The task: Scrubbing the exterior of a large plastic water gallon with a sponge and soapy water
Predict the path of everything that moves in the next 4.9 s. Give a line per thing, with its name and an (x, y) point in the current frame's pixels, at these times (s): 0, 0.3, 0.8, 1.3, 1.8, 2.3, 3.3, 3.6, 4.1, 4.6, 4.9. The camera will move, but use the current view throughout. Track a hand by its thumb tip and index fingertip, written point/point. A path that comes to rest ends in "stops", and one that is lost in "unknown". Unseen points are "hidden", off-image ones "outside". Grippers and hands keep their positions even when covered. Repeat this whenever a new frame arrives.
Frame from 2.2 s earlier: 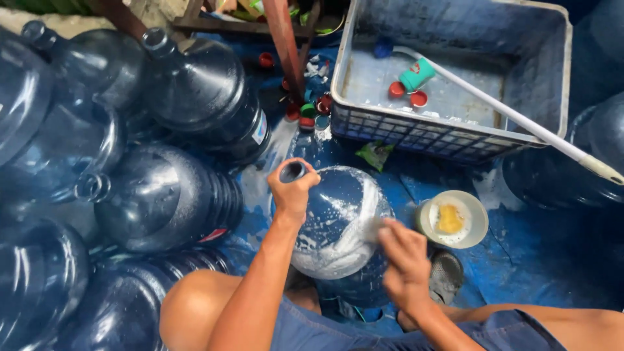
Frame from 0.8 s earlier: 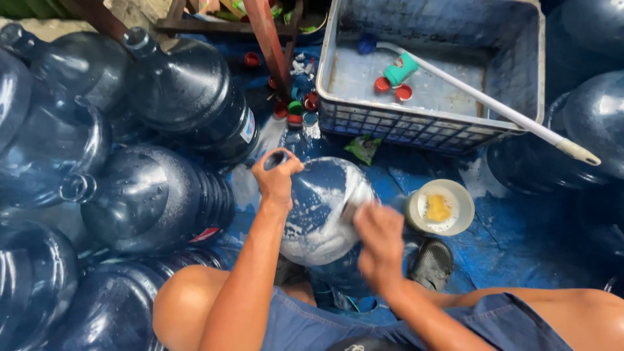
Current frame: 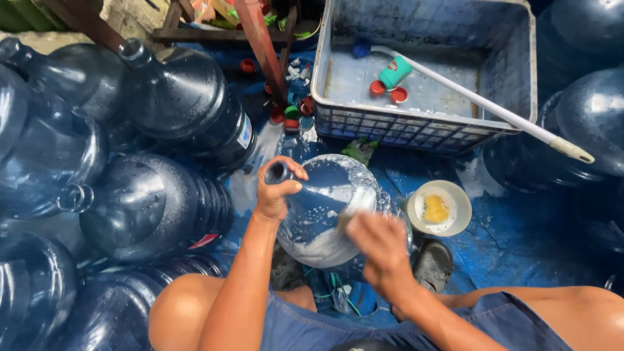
soapy blue water gallon: (333, 214) (332, 219) (335, 221) (334, 222) (329, 224) (330, 222) (328, 217) (326, 218) (333, 215) (334, 215) (340, 230)
small grey scouring sponge: (347, 221) (366, 185) (344, 232) (366, 198) (358, 227) (329, 168) (371, 199) (376, 201) (353, 206) (340, 230) (334, 168)
left hand: (304, 189)/(293, 172) (310, 196)/(299, 179) (316, 199)/(307, 183) (322, 186)/(311, 165) (312, 184)/(303, 171) (313, 181)/(308, 172) (283, 173)/(275, 161) (288, 173)/(274, 165) (304, 188)/(290, 172) (304, 191)/(300, 175) (327, 207)/(328, 188)
right hand: (369, 246)/(347, 222) (388, 215)/(368, 182) (378, 262)/(342, 230) (390, 227)/(367, 197) (387, 263)/(359, 228) (353, 198)/(328, 173) (376, 226)/(373, 200) (381, 219)/(376, 201) (376, 229)/(348, 199) (369, 268)/(338, 231) (332, 187)/(321, 174)

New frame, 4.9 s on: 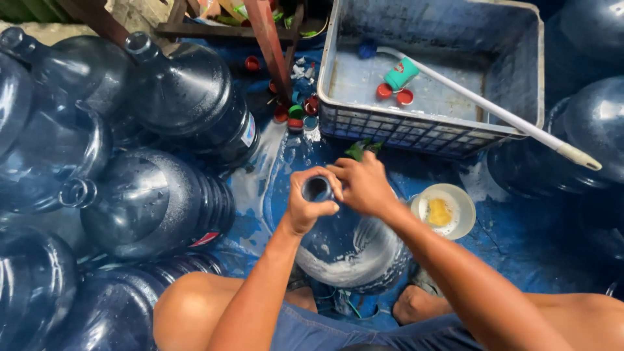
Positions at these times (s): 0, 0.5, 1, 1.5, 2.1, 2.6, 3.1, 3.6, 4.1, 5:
soapy blue water gallon: (346, 232) (340, 224) (335, 217) (335, 220) (336, 209) (348, 212) (339, 206) (337, 196) (331, 197) (326, 208)
small grey scouring sponge: (340, 169) (376, 182) (376, 173) (365, 172) (369, 221) (371, 154) (373, 165) (400, 180) (435, 214) (359, 184)
left hand: (334, 208)/(335, 189) (312, 199)/(308, 178) (302, 186)/(288, 169) (305, 190)/(292, 171) (290, 178)/(285, 160) (341, 220)/(338, 201) (331, 206)/(330, 194) (289, 179)/(279, 166) (262, 178)/(243, 163) (272, 181)/(257, 179)
right hand: (338, 188)/(327, 174) (389, 203)/(375, 179) (383, 191)/(380, 168) (379, 185)/(364, 163) (369, 246)/(366, 227) (387, 172)/(366, 149) (395, 198)/(367, 163) (417, 207)/(396, 180) (430, 220)/(438, 214) (360, 199)/(360, 180)

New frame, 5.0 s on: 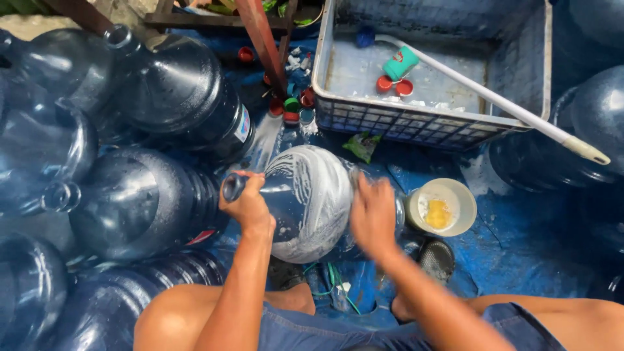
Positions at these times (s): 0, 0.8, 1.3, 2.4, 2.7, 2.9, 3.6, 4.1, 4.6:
soapy blue water gallon: (322, 205) (330, 204) (328, 215) (330, 210) (329, 203) (328, 211) (332, 219) (329, 217) (326, 215)
small grey scouring sponge: (356, 179) (356, 154) (365, 186) (368, 177) (363, 216) (361, 172) (434, 200) (407, 175) (367, 195)
left hand: (265, 178)/(248, 176) (286, 195)/(269, 176) (283, 187)/(264, 180) (271, 178)/(253, 166) (257, 171)/(249, 163) (272, 176)/(255, 163) (268, 168)/(245, 168) (276, 173)/(257, 161) (273, 170)/(257, 161)
right hand: (357, 195)/(356, 175) (363, 165)/(358, 149) (366, 203)/(366, 183) (376, 189)/(367, 168) (370, 240)/(364, 214) (377, 188)/(360, 171) (437, 207)/(440, 199) (421, 190)/(415, 169) (381, 208)/(365, 190)

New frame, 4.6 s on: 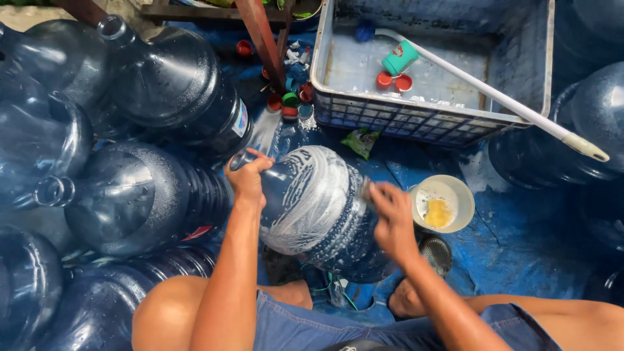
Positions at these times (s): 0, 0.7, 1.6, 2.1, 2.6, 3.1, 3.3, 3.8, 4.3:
small grey scouring sponge: (367, 191) (366, 177) (367, 175) (362, 185) (361, 183) (356, 197) (357, 213) (426, 199) (412, 193)
left hand: (273, 165)/(257, 155) (272, 164)/(257, 155) (286, 160)/(265, 154) (274, 168)/(259, 161) (267, 166)/(248, 161) (264, 168)/(244, 162) (263, 170)/(246, 165) (267, 163)/(241, 163) (280, 166)/(262, 161)
right hand: (381, 205)/(365, 186) (378, 190)/(365, 168) (375, 189)/(367, 169) (371, 198)/(361, 183) (366, 196)/(360, 181) (365, 209)/(351, 195) (369, 229)/(355, 213) (427, 207)/(426, 194) (433, 185)/(429, 173)

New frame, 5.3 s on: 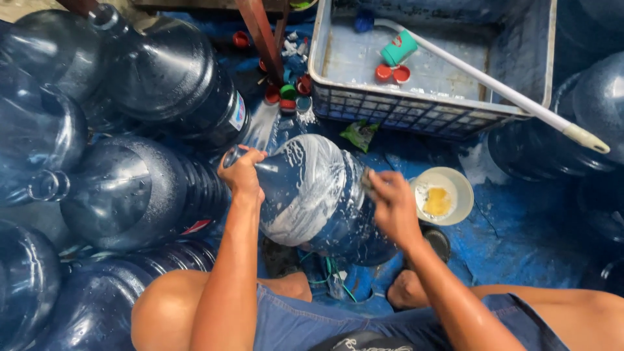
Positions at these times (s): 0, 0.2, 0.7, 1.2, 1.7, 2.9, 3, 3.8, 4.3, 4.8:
small grey scouring sponge: (368, 180) (363, 196) (355, 218) (362, 205) (363, 185) (352, 213) (353, 210) (360, 171) (364, 176) (380, 170)
left hand: (263, 158)/(248, 151) (263, 155)/(248, 149) (257, 155)/(248, 152) (266, 159)/(249, 153) (268, 160)/(250, 153) (256, 160)/(252, 160) (258, 160)/(252, 157) (263, 156)/(241, 153) (264, 151)/(236, 152) (286, 160)/(270, 150)
right hand: (370, 192)/(367, 174) (367, 209)/(361, 191) (364, 236)/(351, 212) (368, 214)/(358, 198) (366, 195)/(360, 180) (346, 229)/(357, 206) (349, 224)/(358, 203) (372, 188)/(358, 168) (373, 191)/(361, 170) (386, 186)/(378, 162)

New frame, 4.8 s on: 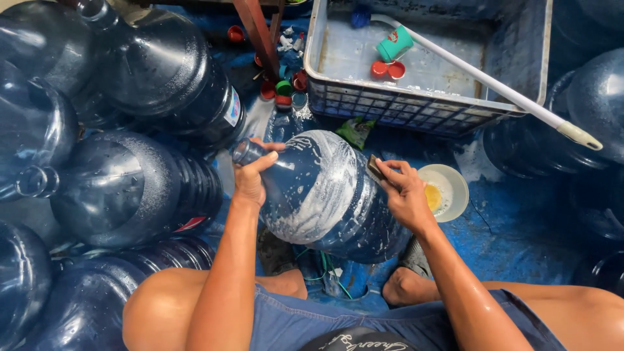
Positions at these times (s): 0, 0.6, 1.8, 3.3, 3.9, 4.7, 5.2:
soapy blue water gallon: (328, 194) (326, 197) (320, 204) (323, 206) (328, 206) (325, 191) (319, 180)
small grey scouring sponge: (375, 169) (370, 167) (358, 180) (358, 177) (353, 162) (428, 192) (366, 161)
left hand: (282, 158)/(265, 148) (275, 140)/(257, 140) (263, 148)/(242, 146) (269, 154)/(236, 154) (271, 158)/(237, 161) (275, 142)/(245, 149) (271, 150)/(250, 146)
right hand: (382, 184)/(374, 161) (378, 181)/(368, 159) (378, 199)/(356, 177) (368, 190)/(358, 170) (352, 166)/(364, 167) (428, 201)/(433, 197) (370, 181)/(375, 160)

